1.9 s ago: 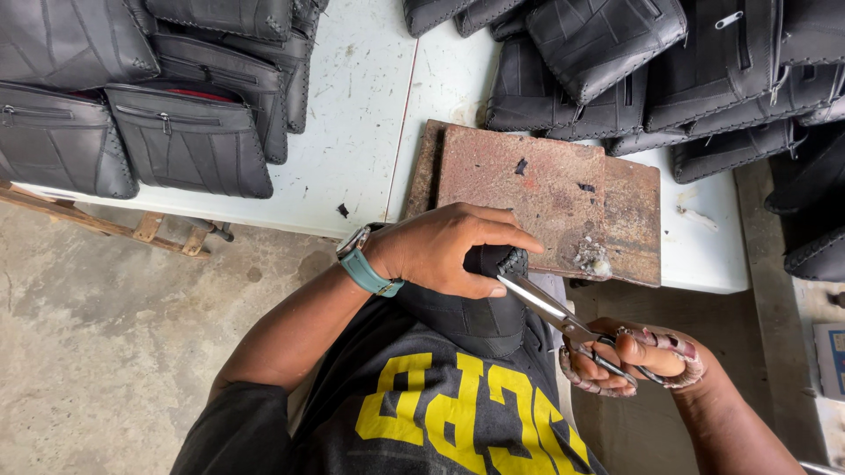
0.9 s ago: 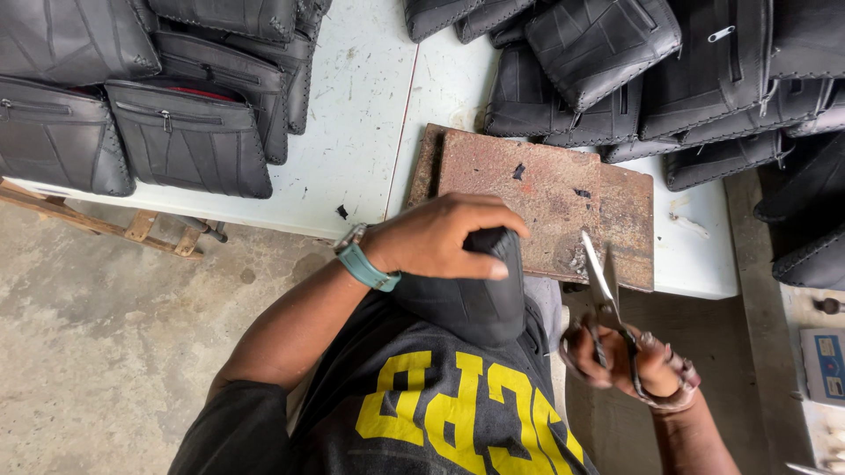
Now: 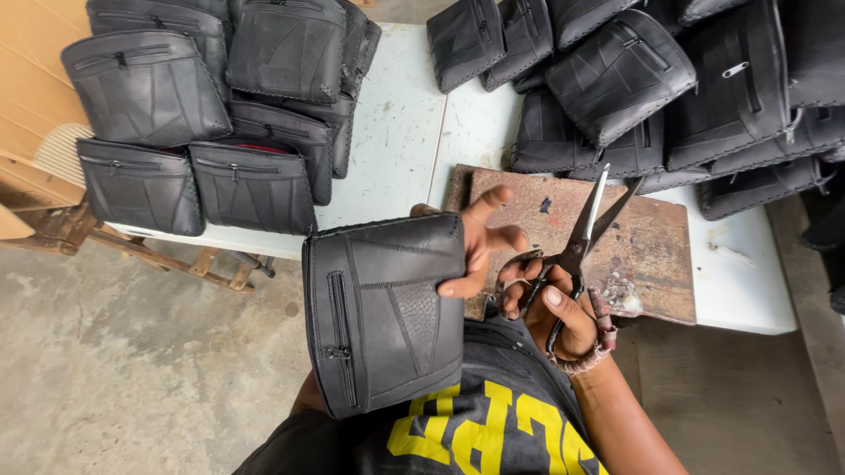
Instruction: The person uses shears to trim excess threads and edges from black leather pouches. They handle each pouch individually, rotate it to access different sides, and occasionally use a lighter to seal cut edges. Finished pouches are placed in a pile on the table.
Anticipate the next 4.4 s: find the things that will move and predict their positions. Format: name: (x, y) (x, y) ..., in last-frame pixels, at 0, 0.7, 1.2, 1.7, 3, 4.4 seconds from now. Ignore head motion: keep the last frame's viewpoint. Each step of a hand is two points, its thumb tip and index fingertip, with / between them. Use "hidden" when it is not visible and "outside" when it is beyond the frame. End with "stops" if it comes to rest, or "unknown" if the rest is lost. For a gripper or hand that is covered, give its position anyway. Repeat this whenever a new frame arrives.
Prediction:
black leather pouch with red lining: (385, 314) (420, 311) (500, 303) (506, 306) (500, 307) (511, 305)
metal shears with cloth-wrapped handles: (576, 253) (597, 248) (570, 241) (581, 244) (572, 270) (549, 267)
left hand: (415, 225)/(509, 192) (450, 218)/(483, 216) (489, 259)/(492, 200) (496, 247)/(507, 235) (515, 223)/(522, 191) (527, 227)/(533, 205)
right hand: (553, 293)/(531, 272) (574, 290)/(548, 263) (535, 285)/(543, 259) (539, 261)/(559, 253) (531, 278)/(563, 259) (551, 269)/(555, 251)

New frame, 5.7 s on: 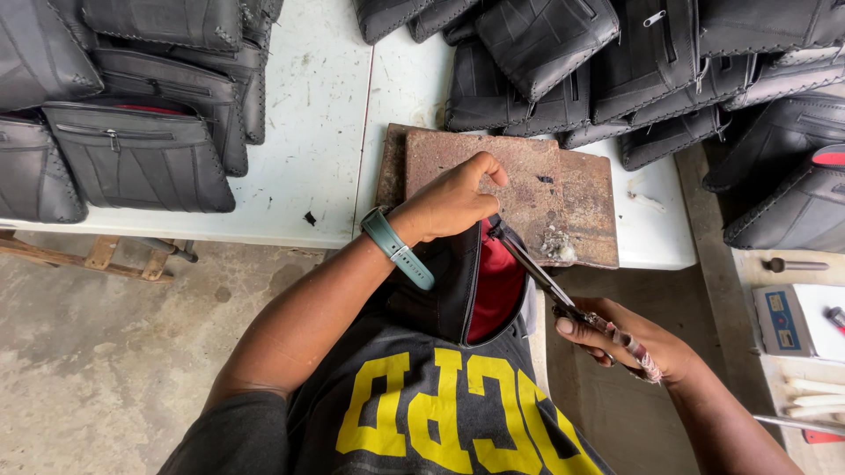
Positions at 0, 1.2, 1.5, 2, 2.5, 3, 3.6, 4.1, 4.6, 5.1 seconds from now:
black leather pouch with red lining: (462, 285) (460, 275) (465, 277) (464, 279) (465, 279) (467, 283) (467, 276) (461, 276) (462, 269) (460, 267)
metal shears with cloth-wrapped handles: (561, 300) (560, 299) (565, 298) (565, 286) (564, 302) (556, 302) (551, 303) (544, 294) (532, 256) (466, 251)
left hand: (492, 205)/(497, 184) (505, 214)/(500, 210) (508, 216)/(502, 212) (510, 215)/(505, 214) (512, 209)/(512, 206) (515, 211)/(512, 203) (512, 207)/(509, 200) (512, 198)/(513, 171) (500, 189)/(503, 170) (485, 184)/(495, 176)
right hand: (552, 322)/(563, 329) (555, 320)/(575, 345) (553, 316)/(577, 337) (568, 307)/(604, 301) (556, 326)/(581, 345) (564, 316)/(570, 352) (533, 313)/(549, 327) (537, 331)/(544, 325) (527, 268)/(528, 236) (504, 238)/(498, 217)

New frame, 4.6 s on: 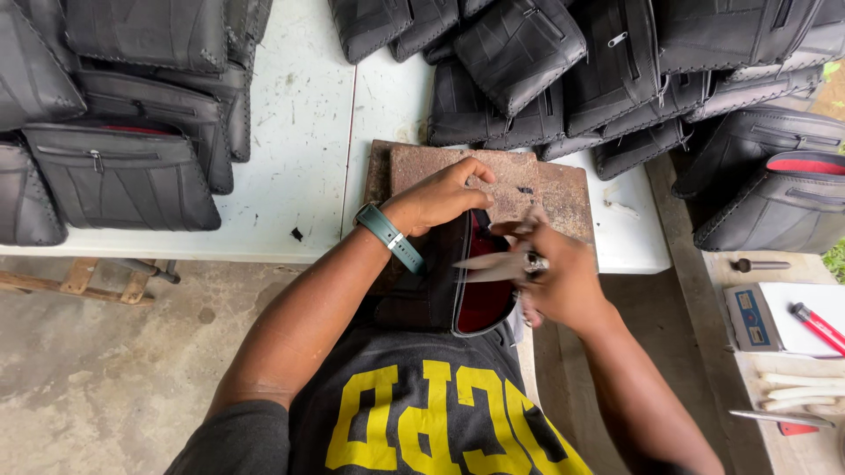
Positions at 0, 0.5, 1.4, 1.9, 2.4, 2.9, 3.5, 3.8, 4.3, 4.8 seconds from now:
black leather pouch with red lining: (453, 280) (451, 278) (449, 285) (457, 300) (460, 304) (461, 308) (461, 309) (459, 308) (449, 298) (463, 235)
metal shears with cloth-wrapped handles: (522, 265) (458, 262) (575, 294) (541, 327) (538, 320) (537, 319) (536, 323) (536, 339) (587, 269) (597, 212)
left hand: (489, 202)/(491, 183) (474, 197)/(484, 189) (466, 241)/(479, 209) (478, 235)/(486, 215) (486, 240)/(490, 223) (498, 234)/(501, 223) (501, 236)/(502, 223) (501, 236)/(500, 222) (478, 226)/(478, 218) (438, 195)/(447, 184)
right hand: (517, 277)/(518, 246) (494, 249)/(488, 229) (592, 327)/(556, 329) (554, 336)/(555, 376) (560, 335)/(563, 373) (547, 330)/(559, 367) (532, 339)/(548, 365) (524, 375)/(554, 383) (593, 289)/(596, 293) (571, 233)/(545, 171)

